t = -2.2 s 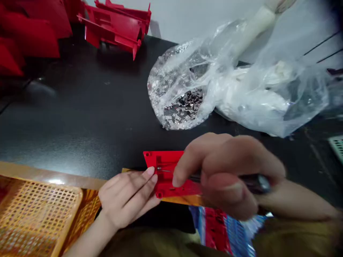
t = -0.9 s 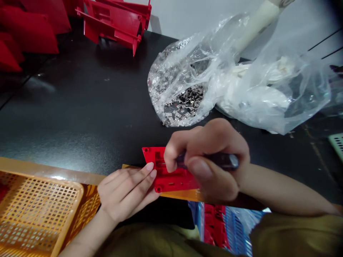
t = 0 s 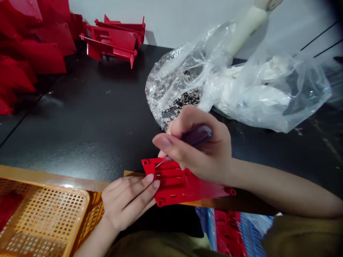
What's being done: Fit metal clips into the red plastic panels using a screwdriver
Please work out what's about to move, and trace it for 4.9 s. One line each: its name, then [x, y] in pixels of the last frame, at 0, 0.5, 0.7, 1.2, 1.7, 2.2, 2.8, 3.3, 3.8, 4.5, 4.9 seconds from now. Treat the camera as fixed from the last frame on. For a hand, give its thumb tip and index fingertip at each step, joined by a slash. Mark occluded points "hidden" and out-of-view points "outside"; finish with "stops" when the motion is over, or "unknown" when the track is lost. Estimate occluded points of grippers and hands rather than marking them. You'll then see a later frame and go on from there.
red plastic panel: [186, 184] [186, 186] [181, 194] [186, 188] [188, 184] [194, 195] outside outside outside hidden [162, 211]
purple-handled screwdriver: [185, 144] [187, 150] [192, 171] [189, 152] [188, 147] [210, 126] [209, 224] outside outside hidden [146, 245]
left hand: [155, 192]/[157, 184] [153, 188]/[156, 184] [154, 188]/[156, 185] [155, 189]/[157, 184] [155, 191]/[157, 186] [147, 194]/[154, 183] [136, 239]/[133, 204] outside outside unknown
right hand: [149, 148]/[185, 149] [148, 145]/[189, 155] [142, 158]/[191, 169] [152, 145]/[188, 159] [153, 140]/[177, 154] [180, 136]/[184, 141] [183, 240]/[171, 211] outside outside unknown

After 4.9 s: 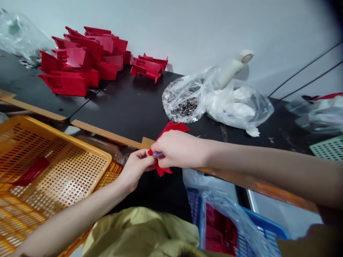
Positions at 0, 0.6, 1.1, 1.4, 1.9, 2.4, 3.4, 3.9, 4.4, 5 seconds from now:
red plastic panel: [167, 143] [152, 136] [151, 136] [152, 136] [152, 135] [152, 136] [153, 137] [152, 136] [151, 133] [152, 126]
purple-handled screwdriver: [158, 154] [186, 121] [173, 142] [171, 149] [169, 147] [169, 150] [168, 149] [174, 140] [181, 147] [179, 135]
left hand: [161, 158]/[157, 159] [154, 154]/[154, 153] [154, 154]/[154, 152] [154, 154]/[154, 151] [153, 154]/[154, 151] [153, 153]/[153, 154] [152, 147]/[153, 151] [147, 149]/[151, 152] [154, 147]/[155, 152] [154, 136]/[152, 128]
right hand: [160, 159]/[163, 160] [198, 101]/[184, 118] [174, 144]/[168, 143] [169, 151]/[165, 149] [168, 150]/[163, 148] [166, 152]/[165, 151] [162, 150]/[166, 155] [170, 139]/[173, 146] [176, 150]/[174, 148] [177, 137]/[174, 137]

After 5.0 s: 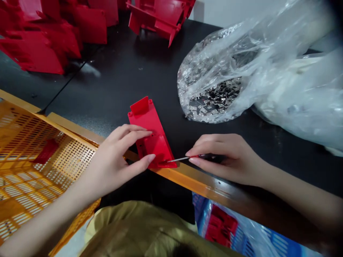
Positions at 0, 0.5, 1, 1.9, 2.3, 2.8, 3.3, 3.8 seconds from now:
red plastic panel: [152, 136] [154, 132] [155, 131] [155, 130] [154, 129] [155, 128] [156, 129] [152, 131]
purple-handled screwdriver: [197, 156] [193, 155] [189, 153] [193, 151] [188, 153] [189, 153] [185, 150] [196, 140]
left hand: [152, 156]/[152, 137] [162, 155]/[164, 133] [167, 160]/[166, 131] [164, 154]/[159, 139] [157, 150]/[161, 138] [161, 154]/[158, 137] [160, 155]/[159, 136] [150, 140]/[152, 123]
right hand: [193, 159]/[187, 158] [189, 157]/[182, 155] [186, 156]/[180, 154] [179, 154]/[179, 157] [180, 154]/[176, 157] [180, 155]/[178, 158] [176, 152]/[185, 158] [200, 147]/[196, 147]

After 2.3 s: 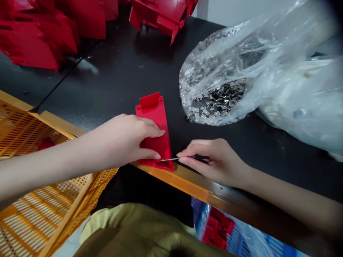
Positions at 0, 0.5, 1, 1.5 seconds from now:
purple-handled screwdriver: [190, 157] [191, 157] [187, 154] [199, 144]
left hand: [157, 154]/[161, 141] [162, 158]/[158, 140] [160, 158]/[159, 138] [151, 144]/[153, 125]
right hand: [181, 159]/[177, 161] [181, 159]/[179, 163] [178, 157]/[186, 162] [204, 153]/[198, 152]

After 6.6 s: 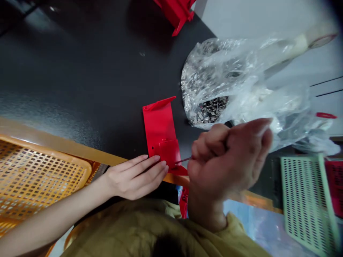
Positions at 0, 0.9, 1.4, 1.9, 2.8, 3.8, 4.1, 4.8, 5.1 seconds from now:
red plastic panel: [162, 136] outside hidden hidden hidden hidden hidden hidden hidden
purple-handled screwdriver: [196, 157] [231, 183] [232, 181] [262, 151] hidden hidden hidden hidden [337, 185]
red plastic panel: [170, 14] [170, 14] [170, 14] [170, 14] [183, 85] [197, 148] [196, 160] [202, 176] [217, 180]
small metal clip: hidden hidden hidden hidden hidden [212, 132] [212, 136] [214, 151] [220, 171]
left hand: [154, 178]/[167, 171] outside unknown
right hand: [275, 121]/[243, 148] [281, 183]/[271, 198] [272, 175]/[264, 188] [288, 138]/[265, 138] [226, 115]/[217, 112] [228, 135]/[221, 130] [227, 136]/[225, 136] [239, 156]/[232, 150] [260, 190]/[245, 171]

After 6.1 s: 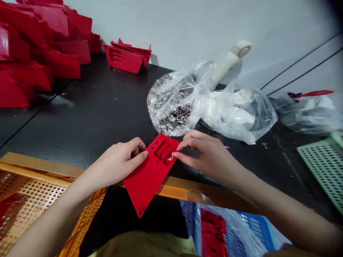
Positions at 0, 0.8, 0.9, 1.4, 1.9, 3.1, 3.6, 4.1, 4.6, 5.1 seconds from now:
red plastic panel: [151, 172] [155, 171] [154, 169] [153, 166] [152, 163] [152, 152] [158, 158] [158, 159] [157, 160] [154, 161]
small metal clip: [171, 156] [175, 134] [171, 132] [162, 127] [156, 133] [144, 134] [144, 134] [144, 134] [146, 140] hidden
left hand: [148, 151]/[144, 155] [143, 155]/[142, 164] [144, 152]/[144, 162] [141, 151]/[142, 160] [140, 151]/[142, 160] [142, 153]/[142, 158] [142, 162]/[137, 163] [132, 140]/[126, 135] [136, 145]/[133, 147] [136, 146]/[133, 147]
right hand: [176, 154]/[177, 152] [177, 134]/[178, 134] [172, 130]/[171, 130] [164, 128]/[159, 121] [163, 127]/[159, 130] unknown

